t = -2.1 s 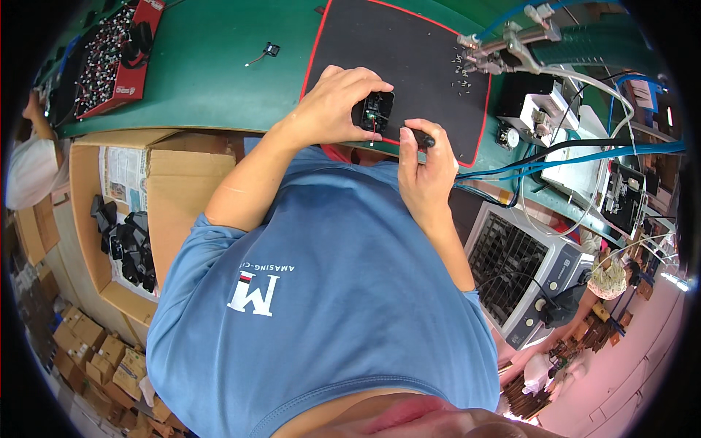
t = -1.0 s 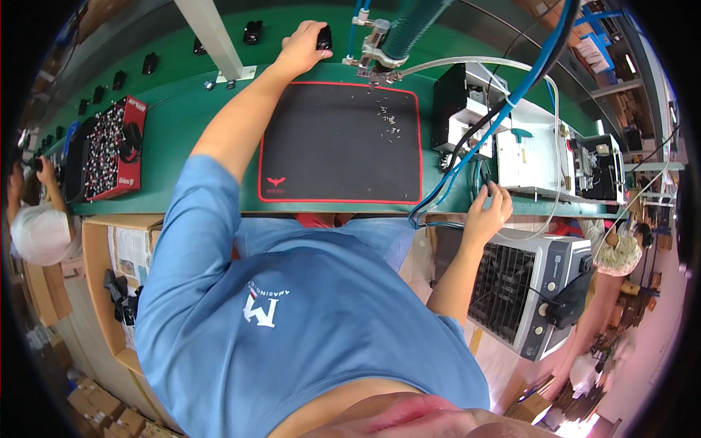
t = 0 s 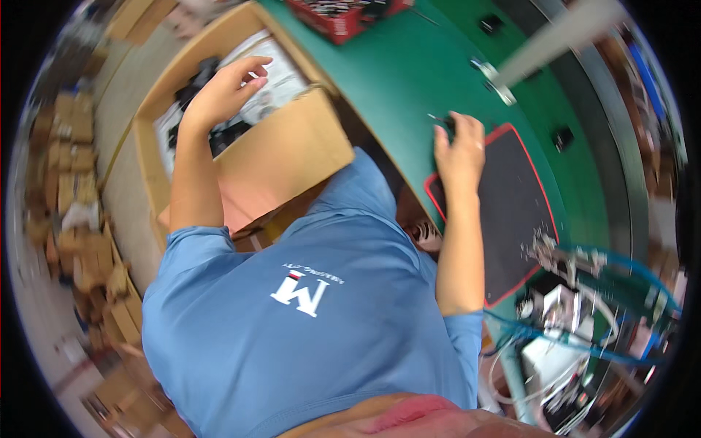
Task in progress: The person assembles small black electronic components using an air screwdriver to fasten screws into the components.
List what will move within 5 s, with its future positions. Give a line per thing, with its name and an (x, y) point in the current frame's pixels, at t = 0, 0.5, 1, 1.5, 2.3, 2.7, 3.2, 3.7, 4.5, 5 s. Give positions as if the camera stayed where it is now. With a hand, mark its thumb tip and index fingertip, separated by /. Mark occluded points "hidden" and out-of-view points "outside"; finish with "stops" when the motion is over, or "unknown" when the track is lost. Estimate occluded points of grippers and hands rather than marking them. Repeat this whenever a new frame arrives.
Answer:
small wired component: (447, 126) (468, 179) (477, 240) (482, 236) (482, 244) (480, 222) (475, 214) (481, 221) hidden hidden
black plastic housing: hidden (229, 119) (233, 115) (315, 112) (462, 187) (460, 203) (447, 195) (444, 202) (440, 202) (472, 202)
left hand: (260, 80)/(269, 61) (237, 135)/(232, 102) (236, 131)/(238, 99) (296, 81)/(355, 99) (468, 221)/(499, 187) (464, 238)/(503, 199) (458, 234)/(500, 201) (462, 237)/(502, 208) (466, 240)/(499, 220) (482, 234)/(513, 203)
right hand: (445, 129)/(453, 115) (465, 175)/(466, 162) (474, 240)/(481, 235) (481, 238)/(486, 235) (481, 249)/(484, 245) (482, 228)/(486, 222) (468, 223)/(475, 221) (477, 228)/(481, 225) (472, 232)/(480, 224) (618, 278)/(636, 292)

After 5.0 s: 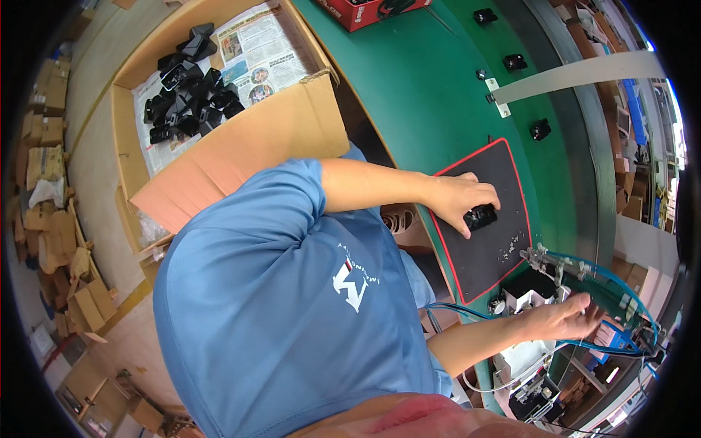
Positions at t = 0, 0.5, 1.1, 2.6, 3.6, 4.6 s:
black plastic housing: (480, 216) (496, 226) (512, 240) (516, 246) (569, 163) (569, 163)
green air screwdriver: (597, 293) (597, 296) (578, 287) (581, 274) (599, 315) (599, 317)
left hand: (465, 239)/(498, 213) (456, 238)/(487, 215) (447, 237)/(457, 217) (445, 242)/(475, 216) (507, 197)/(509, 179) (478, 69)/(483, 61)
right hand: (591, 292)/(604, 305) (615, 324)/(618, 273) (569, 328)/(570, 240) (569, 300)/(565, 229) (578, 294)/(592, 282) (572, 303)/(589, 305)

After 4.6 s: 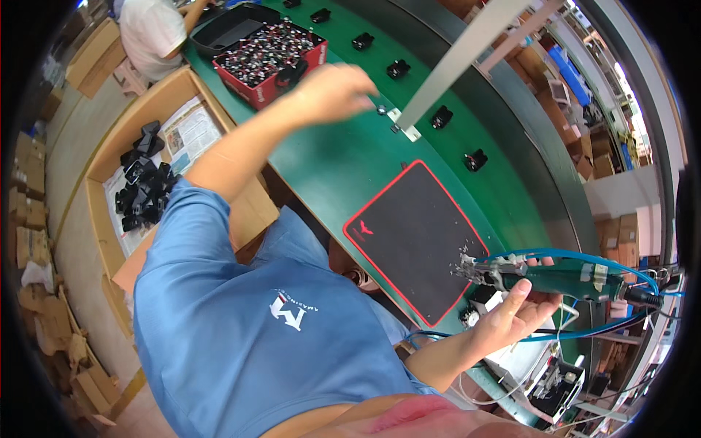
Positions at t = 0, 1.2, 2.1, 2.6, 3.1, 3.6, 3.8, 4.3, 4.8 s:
green air screwdriver: (561, 278) (542, 270) (540, 274) (545, 278) (543, 290) (536, 240) stops
bunch of small wired components: hidden (270, 60) (261, 29) (327, 49) (385, 145) (373, 143) stops
small wired component: hidden hidden hidden hidden hidden (378, 177) (375, 176) (387, 198) (398, 257)
left hand: (366, 105)/(370, 95) (275, 74)/(273, 57) (271, 37)/(264, 26) (339, 63)/(333, 48) (386, 162)/(392, 148) (304, 113)/(320, 97) (205, 111)/(213, 93) (161, 179)/(162, 158) (170, 183)/(165, 167)
right hand: (529, 279)/(558, 272) (513, 272)/(538, 259) (511, 277)/(537, 262) (509, 281)/(536, 268) (514, 293)/(545, 281) (388, 207)/(391, 199) (380, 181)/(378, 168) (389, 198)/(385, 185) (401, 256)/(403, 247)

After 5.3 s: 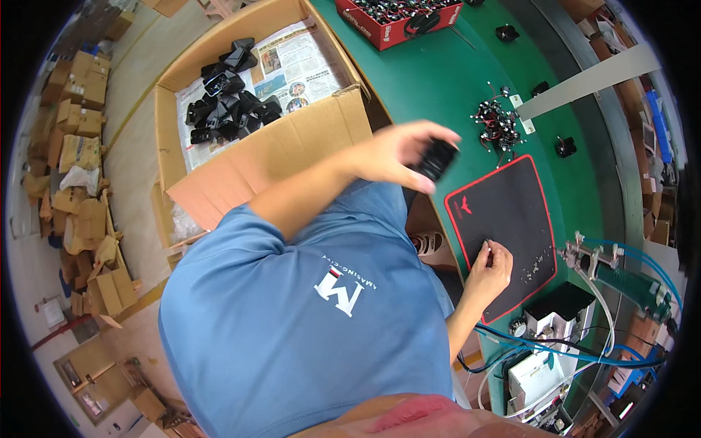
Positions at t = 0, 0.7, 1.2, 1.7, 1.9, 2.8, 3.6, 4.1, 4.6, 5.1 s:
green air screwdriver: (627, 285) (627, 285) (627, 285) (627, 285) (627, 285) (602, 283) (595, 284) (612, 307) (595, 275) (611, 282)
black plastic housing: (436, 159) (499, 246) (491, 238) (491, 243) (493, 239) (492, 228) stops
left hand: (429, 190)/(456, 138) (481, 261)/(527, 242) (472, 250)/(518, 234) (473, 248)/(518, 241) (476, 248)/(520, 239) (479, 248)/(490, 231) (479, 248)/(487, 230) (473, 249)/(503, 227) (475, 252)/(506, 228) (478, 248)/(512, 224)
right hand: (487, 246)/(490, 243) (493, 258)/(500, 255) (482, 252)/(489, 251) (483, 252)/(488, 250) (485, 252)/(492, 247) (596, 326)/(597, 244) (587, 318)/(586, 247) (616, 357)/(630, 270) (591, 311)/(591, 240) (612, 325)/(625, 255)

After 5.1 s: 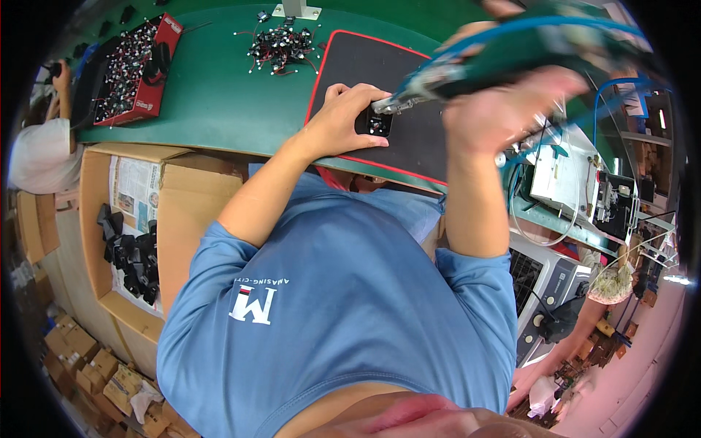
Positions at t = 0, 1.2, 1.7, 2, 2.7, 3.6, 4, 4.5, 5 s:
green air screwdriver: (520, 55) (552, 48) stops
black plastic housing: (373, 120) outside stops
small wired component: hidden hidden (314, 56) (322, 55) (385, 123) (399, 134) (385, 129) (389, 128) (383, 131)
black plastic housing: hidden hidden hidden hidden (146, 221) (338, 111) (375, 114) (389, 123) (391, 122)
left hand: (384, 145)/(388, 97) outside (129, 209)/(120, 194) (126, 224)/(116, 216) (155, 219)/(146, 208) (353, 138)/(346, 86) (377, 141)/(382, 84) (386, 143)/(404, 90) (381, 150)/(400, 91)
right hand: (579, 101)/(511, 9) (357, 113)/(360, 99) (304, 61)/(311, 45) (313, 58)/(324, 47) (373, 126)/(378, 111) (400, 136)/(398, 130) (390, 139)/(391, 128) stops

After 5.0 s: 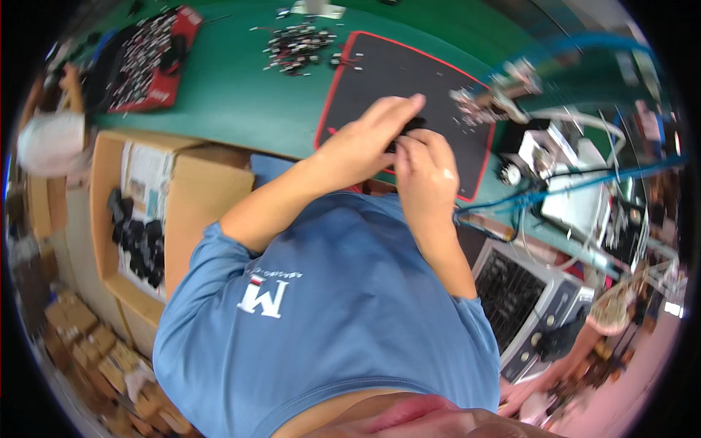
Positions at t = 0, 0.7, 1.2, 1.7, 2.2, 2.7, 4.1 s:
green air screwdriver: (575, 79) (575, 79) (575, 79) (589, 90) (531, 100) (523, 98) (514, 84)
small wired component: (399, 138) (423, 146) (410, 131) (398, 119) hidden hidden hidden
black plastic housing: (407, 129) (419, 141) (431, 138) (399, 116) (401, 123) (401, 124) (397, 130)
left hand: (395, 156)/(419, 99) (412, 158)/(437, 120) (419, 155)/(442, 121) (406, 140)/(412, 103) (404, 151)/(405, 126) (408, 152)/(399, 130) (407, 157)/(411, 112)
right hand: (404, 150)/(406, 140) (417, 148)/(418, 135) (427, 158)/(422, 135) (623, 89)/(581, 42) (576, 146)/(511, 49) (565, 144)/(497, 53) (551, 130)/(490, 41)

